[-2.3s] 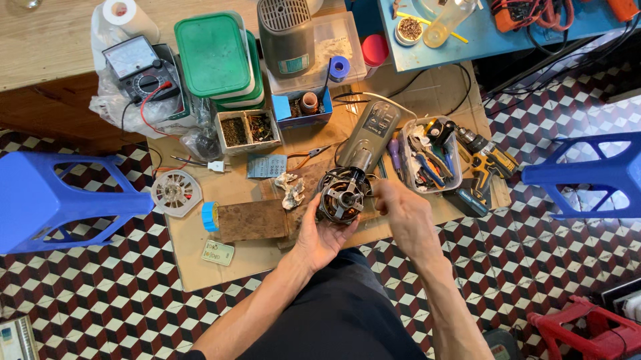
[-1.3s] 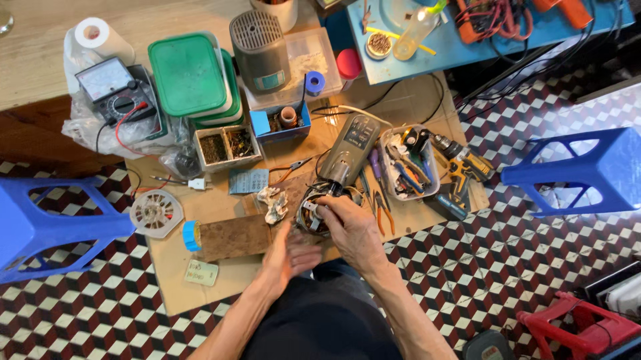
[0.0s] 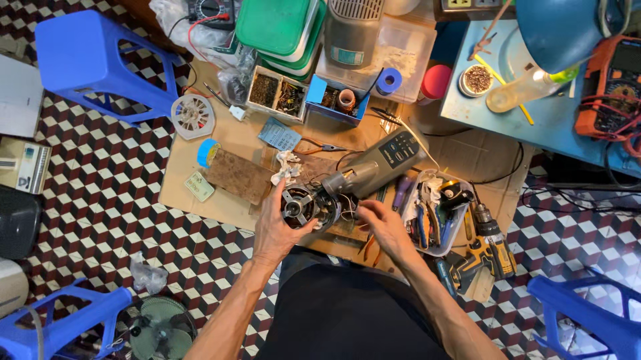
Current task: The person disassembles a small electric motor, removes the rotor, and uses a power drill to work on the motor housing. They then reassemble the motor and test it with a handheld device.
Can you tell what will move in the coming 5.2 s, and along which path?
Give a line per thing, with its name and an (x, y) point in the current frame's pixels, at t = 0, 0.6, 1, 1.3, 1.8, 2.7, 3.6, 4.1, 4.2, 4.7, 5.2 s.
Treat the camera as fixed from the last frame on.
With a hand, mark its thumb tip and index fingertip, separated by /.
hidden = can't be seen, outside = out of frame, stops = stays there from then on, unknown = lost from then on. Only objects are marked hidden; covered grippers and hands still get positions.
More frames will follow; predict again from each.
electric fan motor with attached grey control housing: (303, 206) (296, 156) (305, 176) (311, 187) (335, 194) (319, 189) (297, 199) (301, 205) stops
small black and gold flashlight: (455, 195) (455, 195) (455, 195) (455, 195) (455, 195) (442, 175) (339, 226) (327, 216) (324, 214) (313, 204) (313, 202)
left hand: (312, 223)/(282, 178) (299, 171)/(279, 128) (312, 190)/(292, 149) (324, 205)/(301, 167) (352, 212)/(326, 177) (336, 205)/(310, 170) (313, 215)/(286, 179) (318, 219)/(290, 185) stops
right hand: (362, 210)/(361, 205) (309, 177)/(308, 170) (323, 191)/(321, 188) (336, 202)/(359, 182) (383, 200)/(393, 182) (441, 173)/(464, 159) (335, 201)/(330, 199) (323, 195)/(312, 194) (320, 194)/(310, 194) (313, 190)/(306, 191) (310, 194)/(303, 191)

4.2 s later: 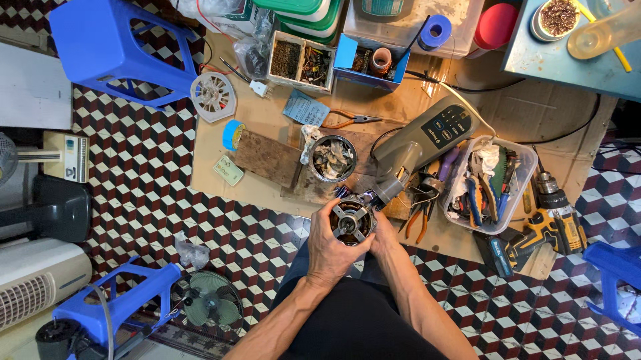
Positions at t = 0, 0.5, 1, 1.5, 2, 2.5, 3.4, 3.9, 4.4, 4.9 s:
electric fan motor with attached grey control housing: (352, 221) (356, 223) (355, 220) (353, 218) (354, 217) (356, 214) (356, 207) (355, 205) (354, 201) (352, 200)
small black and gold flashlight: (366, 208) (353, 196) (352, 194) (353, 192) (350, 191) (348, 191) (345, 186) (352, 182) (351, 179) (345, 181)
left hand: (372, 237)/(336, 198) (376, 239)/(342, 199) (375, 235)/(341, 197) (373, 235)/(341, 196) (374, 234)/(340, 195) (375, 232)/(342, 191) (376, 225)/(342, 183) (374, 223)/(340, 182) (373, 219)/(341, 178) (371, 218)/(340, 175)
right hand: (366, 194)/(353, 195) (358, 191)/(350, 193) (355, 196)/(346, 192) (358, 182)/(349, 188) (355, 180)/(343, 182) (349, 180)/(339, 178) (345, 175)/(334, 173) (352, 168)/(339, 168) (357, 165)/(346, 170) (354, 167)/(342, 166)

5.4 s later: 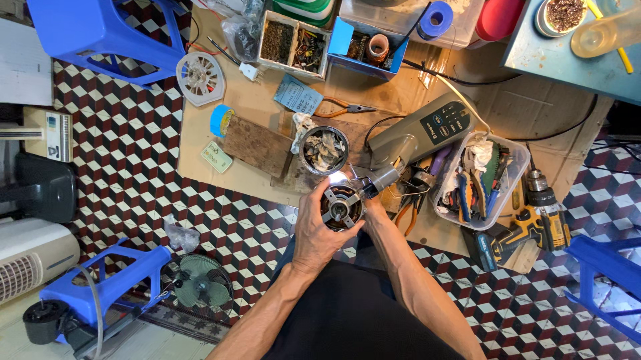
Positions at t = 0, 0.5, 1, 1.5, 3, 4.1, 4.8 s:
electric fan motor with attached grey control housing: (342, 207) (343, 206) (343, 206) (342, 207) (344, 204) (352, 196) (359, 189)
small black and gold flashlight: (338, 179) (337, 179) (355, 186) (371, 191) hidden hidden hidden
left hand: (362, 227)/(329, 179) (363, 225)/(328, 177) (363, 226)/(329, 178) (361, 224)/(327, 176) (363, 222)/(325, 173) (368, 213)/(329, 164) (381, 207)/(337, 159)
right hand: (351, 167)/(334, 171) (344, 167)/(331, 168) (349, 173)/(342, 172) (375, 178)/(382, 177) (387, 203)/(390, 189) (393, 193)/(392, 186) (400, 186)/(400, 179)

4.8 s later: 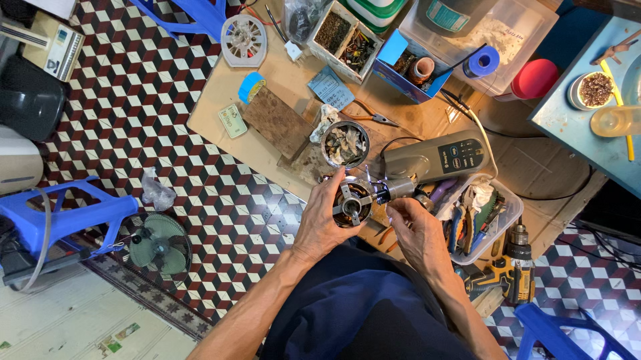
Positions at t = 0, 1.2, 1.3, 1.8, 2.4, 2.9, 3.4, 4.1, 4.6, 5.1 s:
electric fan motor with attached grey control housing: (352, 203) (366, 194) (366, 194) (372, 190) (378, 187) (385, 182) (387, 171) (390, 164) (387, 158) (392, 158)
small black and gold flashlight: hidden hidden hidden hidden hidden hidden hidden (459, 231) (494, 211) (501, 199)
left hand: (367, 226)/(341, 168) (379, 220)/(352, 156) (379, 220)/(351, 156) (385, 213)/(357, 151) (391, 211)/(362, 150) (397, 207)/(372, 142) (399, 193)/(376, 131) (399, 188)/(392, 122) (394, 183)/(385, 119) (400, 183)/(392, 119)
right hand: (390, 213)/(391, 206) (396, 206)/(397, 199) (390, 206)/(395, 197) (381, 203)/(384, 185) (410, 203)/(410, 204) (386, 201)/(398, 168) (364, 165)/(363, 149) (481, 233)/(470, 218) (522, 213)/(507, 199) (498, 199)/(503, 186)

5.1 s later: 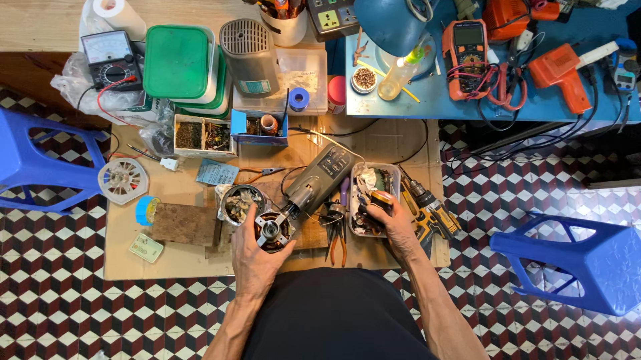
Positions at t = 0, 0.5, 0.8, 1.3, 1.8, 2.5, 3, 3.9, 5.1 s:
electric fan motor with attached grey control housing: (272, 230) (274, 226) (275, 227) (279, 222) (276, 214) (278, 222) (271, 225) (236, 197) (222, 202)
small black and gold flashlight: (381, 203) (384, 187) (387, 182) (408, 153) (384, 152) stops
left hand: (294, 244)/(252, 204) (298, 239)/(254, 200) (298, 241)/(254, 201) (300, 235)/(256, 195) (296, 228)/(251, 191) (292, 240)/(257, 193) (264, 228)/(266, 203) (210, 192)/(237, 196) (208, 209)/(226, 218)
right hand: (371, 208)/(374, 194) (370, 199)/(388, 172) (373, 192)/(394, 160) (398, 139)/(405, 150) (368, 133)/(387, 132) (276, 262)/(299, 221) (260, 250)/(293, 217) (222, 215)/(251, 177) (212, 223)/(232, 186)

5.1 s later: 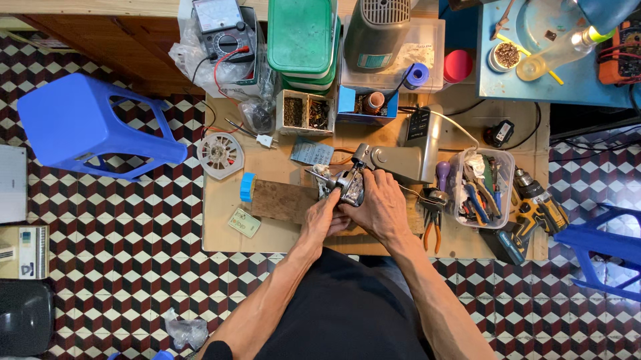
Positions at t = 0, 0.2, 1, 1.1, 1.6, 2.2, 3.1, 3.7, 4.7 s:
left hand: (336, 192)/(345, 202) (335, 192)/(341, 202) (337, 200)/(337, 191) stops
right hand: (345, 208)/(367, 171) (345, 202)/(365, 166) (422, 234)/(437, 216) (425, 250)/(438, 237) (428, 267)/(441, 257) (426, 261)/(440, 250) (422, 251)/(437, 240) (417, 254)/(433, 242) (415, 257)/(428, 245)

